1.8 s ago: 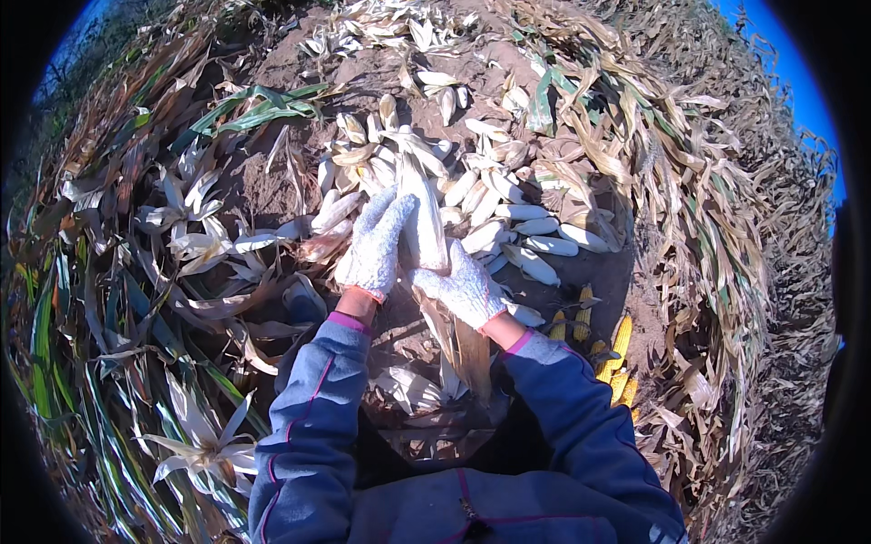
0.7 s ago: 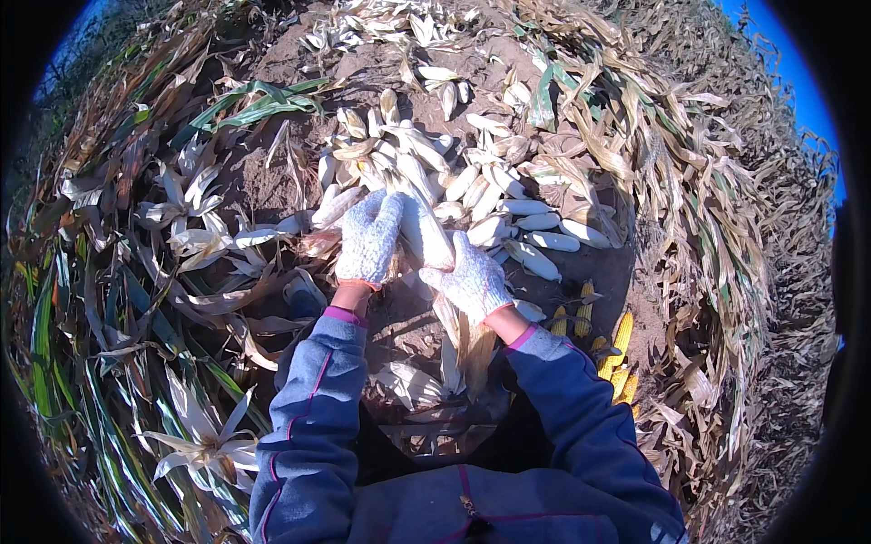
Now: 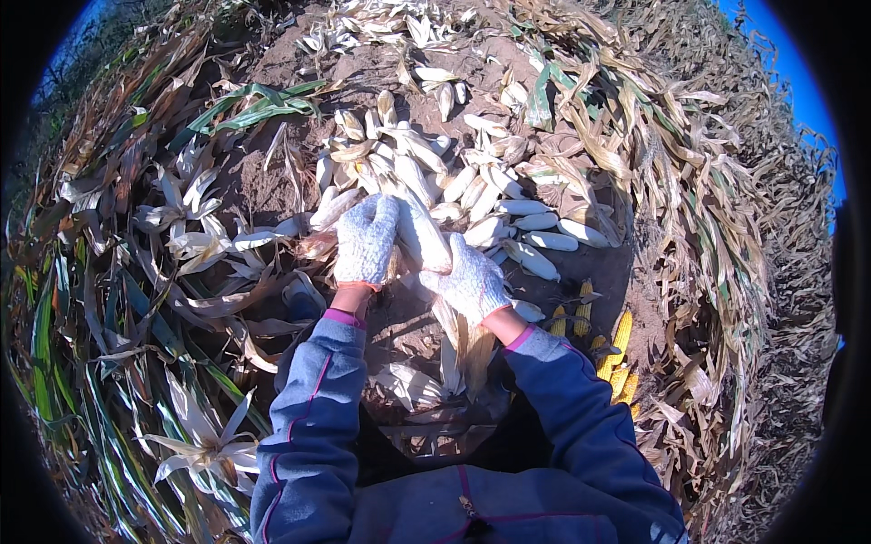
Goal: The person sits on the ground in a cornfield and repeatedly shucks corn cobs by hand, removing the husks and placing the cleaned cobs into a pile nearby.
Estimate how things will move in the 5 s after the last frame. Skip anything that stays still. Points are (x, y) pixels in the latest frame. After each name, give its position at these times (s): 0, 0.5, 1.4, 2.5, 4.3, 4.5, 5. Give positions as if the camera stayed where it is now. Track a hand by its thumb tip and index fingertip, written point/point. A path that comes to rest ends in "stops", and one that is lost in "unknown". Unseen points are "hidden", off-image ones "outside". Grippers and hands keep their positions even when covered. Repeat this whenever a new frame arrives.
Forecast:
yellow corn cob: (422, 230) (422, 227) (420, 220) (536, 214) (413, 216) (415, 214) (432, 223)
left hand: (390, 199)/(390, 208) (382, 200)/(388, 218) (389, 207)/(402, 199) (339, 209)/(337, 195) (421, 238)/(417, 211) (424, 238)/(419, 207) (435, 243)/(440, 221)
right hand: (424, 276)/(449, 248) (427, 273)/(453, 245) (453, 228)/(447, 222) (553, 193)/(539, 190) (442, 263)/(447, 239) (442, 260)/(448, 246) (445, 258)/(454, 240)

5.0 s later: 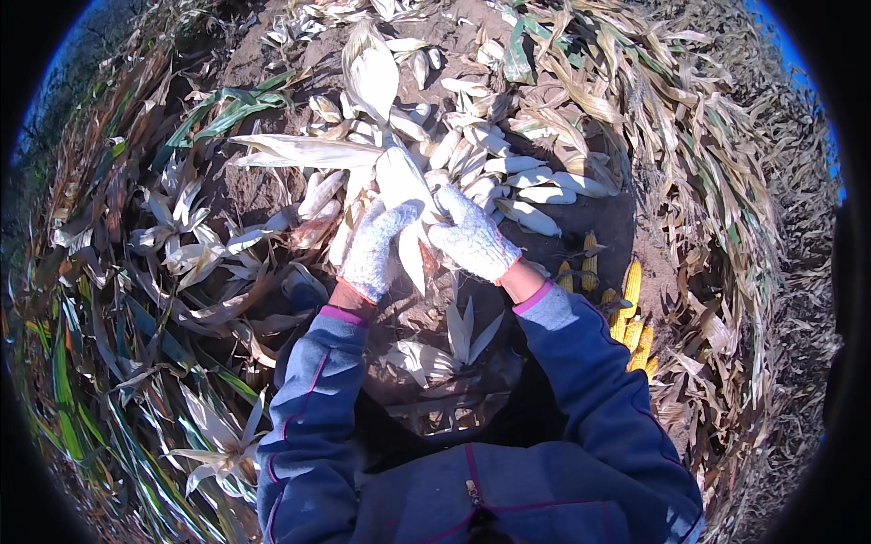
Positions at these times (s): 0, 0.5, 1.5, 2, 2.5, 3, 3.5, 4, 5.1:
yellow corn cob: (407, 194) (418, 203) (406, 239) (406, 282) (437, 259) (365, 236) (366, 189) (350, 198) (376, 196)
pale dry corn husk: hidden hidden hidden hidden hidden (510, 158) (316, 134) (192, 223) (192, 223)
left hand: (412, 215)/(416, 191) (416, 238)/(412, 202) (388, 246)/(411, 234) (387, 281)/(407, 264) (426, 300)/(423, 272) (362, 231)/(385, 227) (342, 211)/(358, 196) (348, 206)/(344, 186) (369, 188)/(374, 172)
right hand: (426, 229)/(434, 208) (434, 216)/(427, 216) (468, 177)/(474, 147) (461, 236)/(452, 197) (444, 216)/(450, 215) (496, 167)/(491, 164) (407, 200)/(409, 194) (399, 223)/(399, 197) (425, 251)/(420, 220)

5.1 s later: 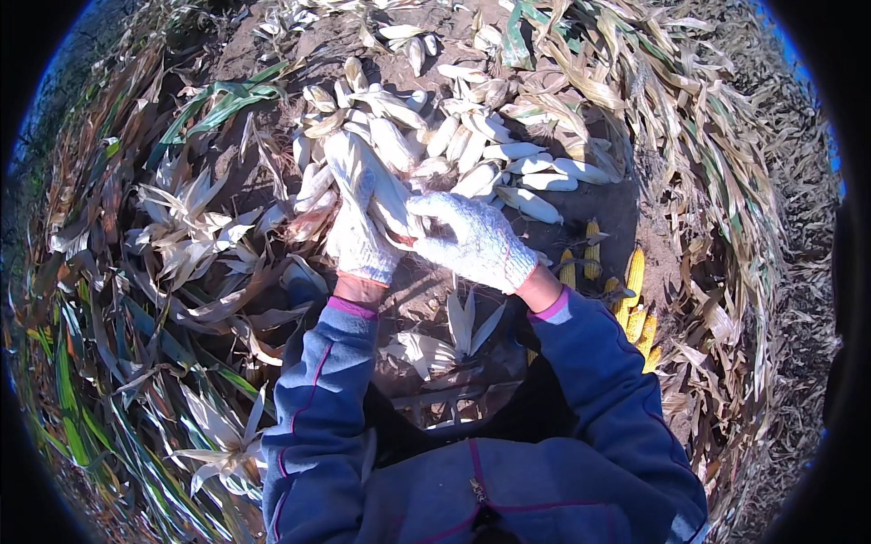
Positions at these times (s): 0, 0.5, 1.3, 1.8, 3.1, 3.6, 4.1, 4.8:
yellow corn cob: (370, 188) (412, 198) (395, 209) (424, 221) (409, 222) (415, 230) (442, 257) (391, 230)
left hand: (363, 179)/(368, 162) (404, 198)/(413, 180) (381, 188)/(399, 171) (400, 212)/(432, 207) (393, 201)/(413, 194) (404, 201)/(417, 183) (451, 259)/(453, 224) (355, 188)/(384, 179)
right hand: (422, 243)/(417, 211) (457, 181)/(444, 177) (439, 267)/(424, 249) (455, 203)/(450, 192) (435, 228)/(436, 200) (438, 228)/(439, 211) (509, 179)/(492, 150) (429, 258)/(436, 234)

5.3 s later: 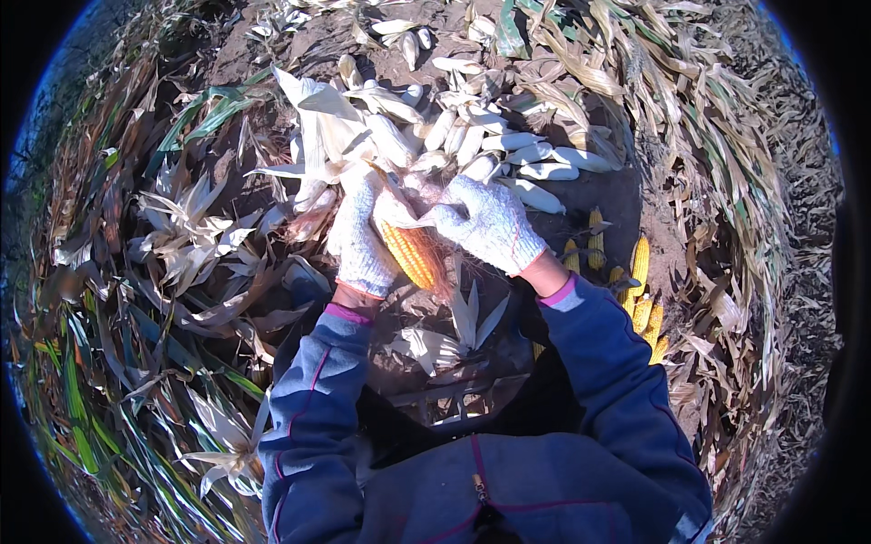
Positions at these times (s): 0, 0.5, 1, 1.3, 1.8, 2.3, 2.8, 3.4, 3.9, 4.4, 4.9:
yellow corn cob: (403, 234) (432, 272) (433, 250) (444, 242) (458, 232) (452, 241) (448, 235) (378, 226) (350, 217) (337, 215) (350, 236)
left hand: (354, 182)/(384, 173) (454, 261)/(455, 225) (422, 229)/(421, 205) (427, 221)/(426, 196) (401, 208)/(393, 187) (377, 191)/(380, 196) (369, 191)/(380, 194) (322, 184)/(342, 167) (269, 186)/(289, 167) (266, 193)/(284, 172) (277, 195)/(306, 171)
right hand: (438, 211)/(450, 202) (582, 123)/(578, 122) (448, 248)/(435, 209) (431, 257)/(421, 228) (444, 231)/(439, 215) (437, 246)/(434, 215) (430, 225)/(428, 213) (438, 214)/(429, 191) (428, 297)/(432, 288) (427, 328)/(425, 305) (420, 279)/(410, 267)

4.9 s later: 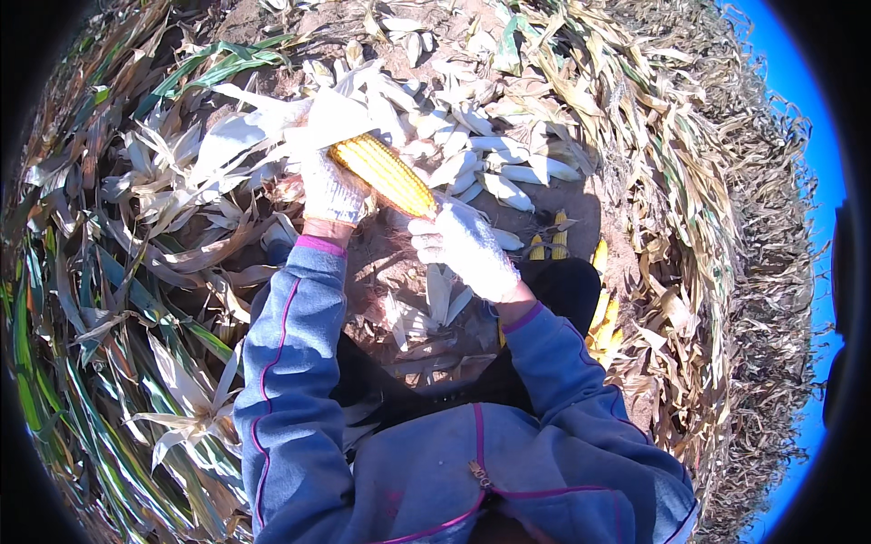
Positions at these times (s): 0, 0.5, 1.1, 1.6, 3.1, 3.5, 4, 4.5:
yellow corn cob: (382, 173) (375, 176) (410, 191) (423, 224) (473, 250) (474, 228) (471, 227) (474, 261)
pale dry corn husk: hidden hidden hidden hidden (530, 134) (562, 119) (563, 119) (542, 110)
left hand: (324, 120)/(349, 111) (330, 122)/(350, 119) (383, 158)/(394, 146) (403, 165)/(414, 163) (488, 276)/(496, 244) (492, 251)/(492, 211) (491, 236)/(489, 217) (485, 274)/(496, 250)
right hand: (442, 219)/(427, 213) (427, 261)/(427, 256) (407, 244)/(411, 203) (421, 236)/(434, 196) (517, 172)/(498, 160) (543, 127)/(526, 148) (534, 121)/(520, 130) (522, 144)/(495, 140)

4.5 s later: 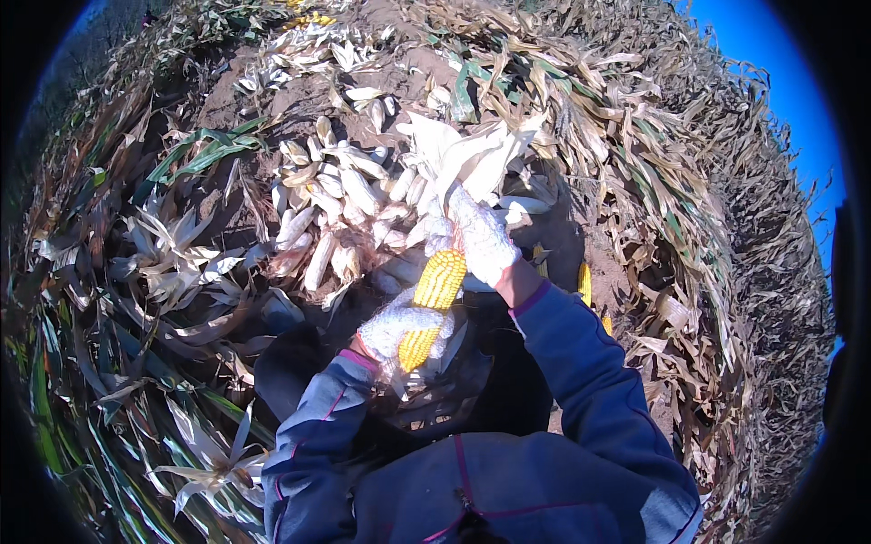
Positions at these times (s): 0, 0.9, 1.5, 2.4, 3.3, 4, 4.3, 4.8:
yellow corn cob: (430, 307) (499, 377) (399, 329) (580, 315) hidden hidden hidden hidden
pale dry corn husk: (465, 160) (530, 201) (429, 336) hidden hidden hidden hidden hidden
left hand: (440, 317)/(452, 294) (473, 393)/(512, 366) (399, 336)/(416, 324) (402, 339)/(407, 341) (414, 334)/(416, 332) (392, 313)/(394, 306) (384, 296)/(388, 285) (329, 334)/(327, 333)
right hand: (453, 197)/(431, 198) (501, 196)/(499, 213) (419, 300)/(406, 317) (602, 310)/(593, 301) (536, 200)/(526, 192) (458, 200)/(453, 185) (463, 202)/(456, 191) (463, 207)/(456, 195)

